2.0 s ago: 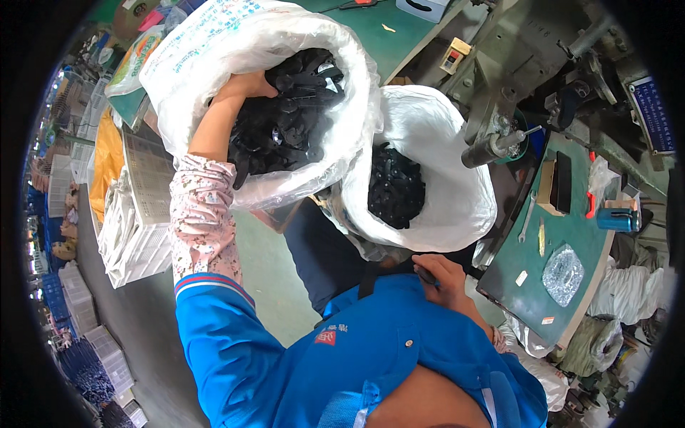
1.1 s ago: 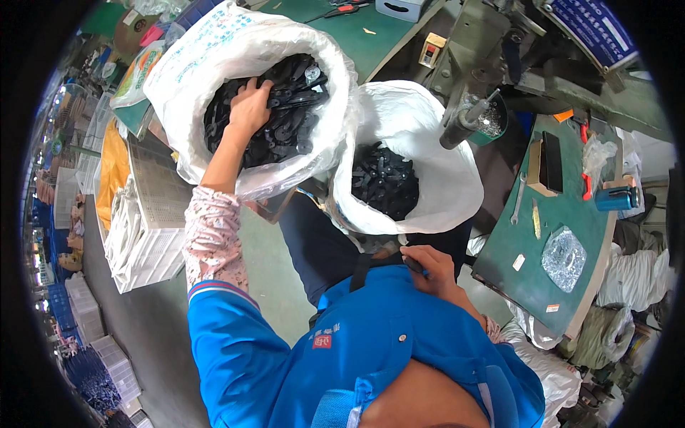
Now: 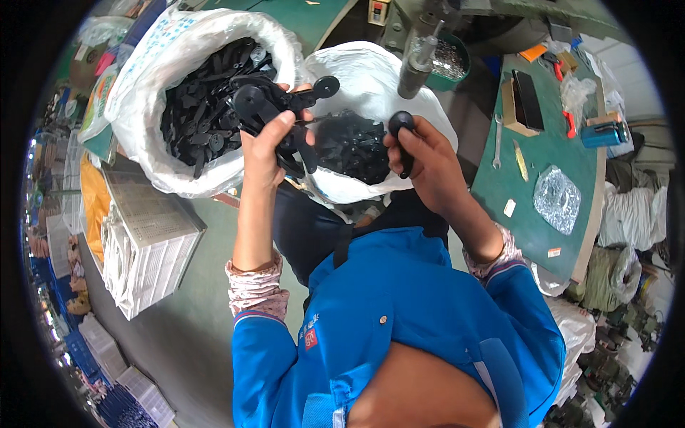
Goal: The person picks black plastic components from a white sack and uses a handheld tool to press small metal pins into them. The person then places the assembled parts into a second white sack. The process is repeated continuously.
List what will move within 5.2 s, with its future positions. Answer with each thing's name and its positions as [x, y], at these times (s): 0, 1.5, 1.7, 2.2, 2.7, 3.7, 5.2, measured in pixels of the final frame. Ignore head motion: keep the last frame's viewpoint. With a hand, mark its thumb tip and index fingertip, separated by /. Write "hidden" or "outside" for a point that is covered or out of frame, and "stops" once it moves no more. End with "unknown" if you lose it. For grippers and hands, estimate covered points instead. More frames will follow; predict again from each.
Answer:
bunch of black plastic parts: [273, 116] [353, 131] [355, 133] [371, 136] [357, 136] [369, 134] [366, 141]
black plastic hinge piece: hidden [411, 106] [440, 96] hidden hidden hidden hidden
black plastic hinge piece: hidden hidden hidden [413, 144] [426, 116] [421, 33] hidden
left hand: [289, 115]/[289, 87] [349, 113]/[371, 97] [353, 114]/[372, 98] [377, 130]/[385, 117] [365, 127]/[375, 103] [380, 134]/[382, 117] [383, 127]/[382, 123]
right hand: [403, 134]/[392, 130] [416, 109]/[413, 93] [449, 89]/[439, 77] [400, 134]/[402, 120] [433, 120]/[423, 101] [435, 21]/[426, 21] [401, 158]/[399, 130]

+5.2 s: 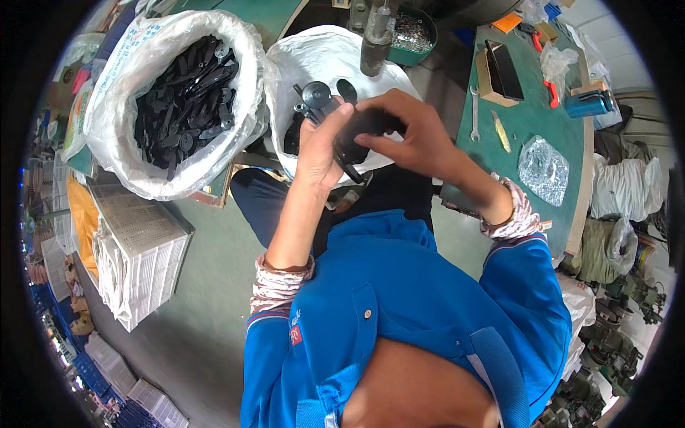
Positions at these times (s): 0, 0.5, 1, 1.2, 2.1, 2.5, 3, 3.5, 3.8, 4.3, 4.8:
bunch of black plastic parts: [330, 123] [343, 123] [342, 121] [349, 120] [320, 130] [334, 130] [316, 113] [312, 111] [309, 112] [320, 112] [319, 113]
black plastic hinge piece: [375, 122] [391, 50] [382, 12] [381, 11] hidden hidden hidden hidden hidden hidden hidden
black plastic hinge piece: hidden hidden hidden hidden [391, 103] [408, 21] [392, 14] hidden hidden hidden hidden
black plastic hinge piece: hidden hidden hidden hidden hidden hidden hidden [377, 137] [361, 139] [369, 102] [398, 10]
left hand: [345, 107]/[345, 103] [353, 105]/[359, 106] [354, 115]/[358, 102] [364, 118]/[366, 104] [322, 109]/[325, 110] [322, 98]/[342, 100] [305, 91]/[311, 87] [304, 95]/[308, 89] [311, 97]/[307, 89] [328, 93]/[326, 86] [322, 97]/[330, 96]
right hand: [365, 136]/[361, 108] [402, 48]/[387, 33] [395, 10]/[384, 17] [372, 82]/[368, 76] [408, 116]/[390, 93] [428, 26]/[413, 8] [393, 45]/[384, 41] [370, 148]/[372, 120] [369, 150]/[360, 132] [377, 114]/[364, 106] outside

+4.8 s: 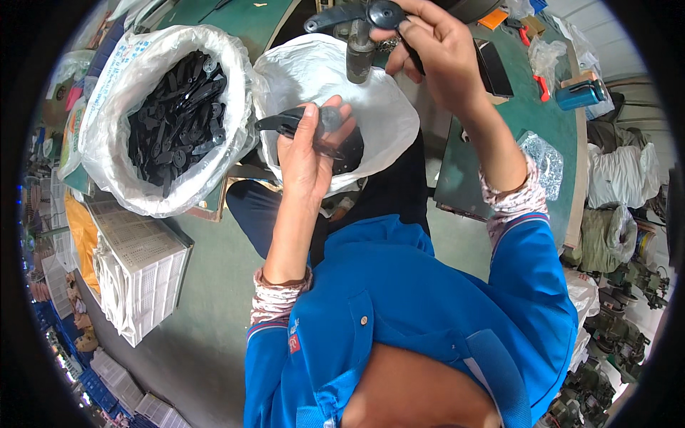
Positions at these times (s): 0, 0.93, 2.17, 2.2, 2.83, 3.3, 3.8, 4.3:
bunch of black plastic parts: [308, 124] [339, 137] hidden hidden hidden hidden hidden hidden
black plastic arm with round end: hidden hidden [337, 147] [339, 147] [373, 145] [365, 172] [380, 159] [380, 159]
left hand: [310, 108]/[318, 106] [316, 107]/[342, 97] [339, 141]/[340, 116] [339, 140]/[341, 115] [233, 110]/[207, 83] [215, 118]/[206, 75] [223, 125]/[206, 79] [223, 130]/[208, 84]
right hand: [396, 4]/outside [385, 111]/[368, 91] [380, 11]/[371, 9] [381, 22]/[372, 14] [398, 148]/[398, 140] [390, 174]/[390, 167] [402, 164]/[383, 155] [399, 167]/[377, 159]

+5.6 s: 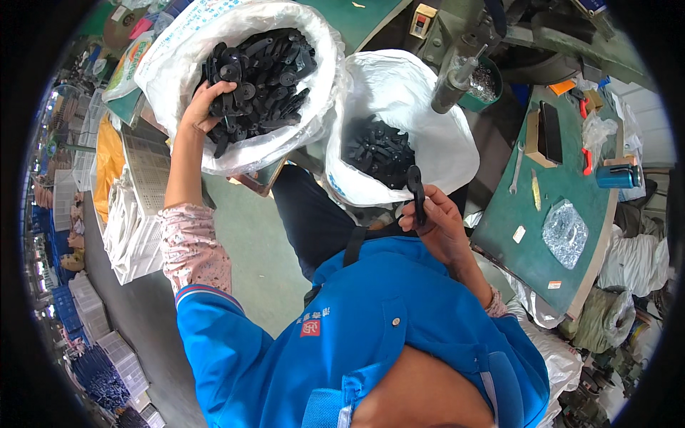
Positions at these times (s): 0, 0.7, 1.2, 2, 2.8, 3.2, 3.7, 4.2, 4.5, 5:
bunch of black plastic parts: [233, 96] [368, 144] [390, 142] [410, 146] [421, 162] [419, 198] [414, 175] [400, 143] [400, 143] [410, 153]
black plastic arm with round end: [417, 195] [448, 96] hidden hidden hidden hidden hidden hidden hidden hidden
black plastic hinge piece: hidden hidden [437, 157] [483, 56] [463, 53] hidden hidden hidden hidden hidden
black plastic hinge piece: hidden hidden hidden hidden hidden [470, 148] [466, 107] [472, 54] [466, 60] [462, 65]
left hand: [231, 84]/[231, 77] [365, 163]/[381, 132] [394, 148]/[405, 131] [415, 166]/[427, 137] [424, 185]/[437, 153] [391, 208]/[455, 194] [405, 184]/[443, 154] [399, 143]/[411, 118] [404, 145]/[408, 116] [418, 156]/[414, 128]
right hand: [430, 205]/[417, 190] [450, 111]/[448, 95] [439, 165]/[438, 147] [502, 43]/[493, 33] [441, 132]/[442, 110] [479, 141]/[441, 114] [473, 113]/[468, 104] [488, 26]/[481, 35] [481, 37]/[474, 49] [428, 130]/[438, 135]

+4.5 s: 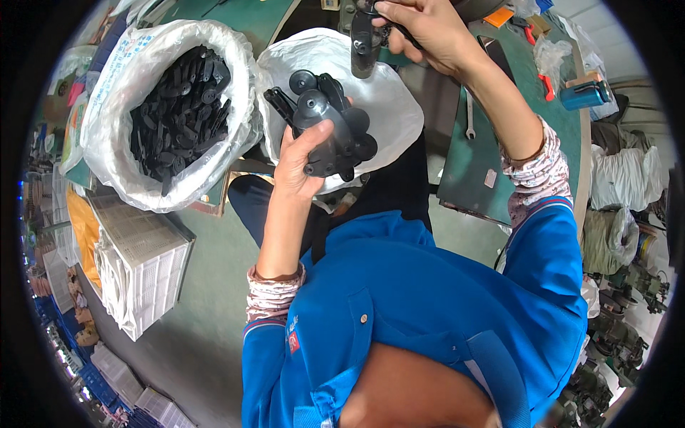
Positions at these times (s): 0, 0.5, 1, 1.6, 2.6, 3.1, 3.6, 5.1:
bunch of black plastic parts: [326, 123] [339, 130] [313, 127] [299, 112] [295, 107] [300, 109] [299, 118] [315, 122]
black plastic hinge piece: hidden hidden [354, 136] [355, 121] [358, 4] hidden hidden hidden
black plastic hinge piece: hidden hidden hidden hidden hidden hidden [330, 116] [366, 14]
left hand: [328, 125]/[329, 93] [347, 131]/[338, 104] [299, 116]/[321, 97] [294, 107]/[316, 92] [300, 111]/[304, 82] [300, 109]/[309, 86] [303, 116]/[306, 100] [331, 127]/[322, 96]
right hand: outside/[373, 2] [349, 101]/[363, 103] [367, 147]/[348, 125] [381, 136]/[362, 118] outside [336, 135]/[341, 98] [343, 141]/[346, 102] outside/[370, 4]

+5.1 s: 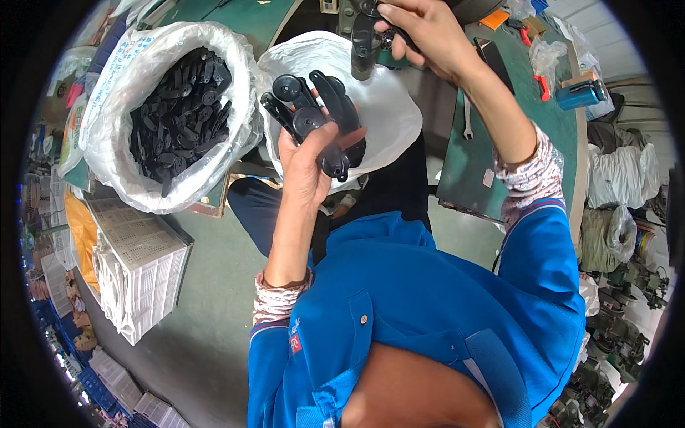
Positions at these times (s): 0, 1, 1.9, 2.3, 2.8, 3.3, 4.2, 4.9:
bunch of black plastic parts: [318, 121] [347, 141] [344, 131] [357, 136] [353, 146] [335, 150] [310, 129] [344, 121]
black plastic hinge piece: hidden [384, 94] [364, 12] [366, 16] hidden hidden hidden hidden
left hand: [334, 127]/[325, 96] [337, 151]/[372, 121] [357, 135]/[363, 102] [372, 154]/[380, 121] [369, 167]/[372, 126] [313, 121]/[334, 110] [290, 109]/[298, 90] [364, 131]/[349, 101]
right hand: outside/[372, 6] [384, 83]/[361, 88] outside [366, 99]/[354, 70] [356, 111]/[355, 113] [369, 113]/[360, 94] [348, 164]/[341, 168] [382, 106]/[369, 89]

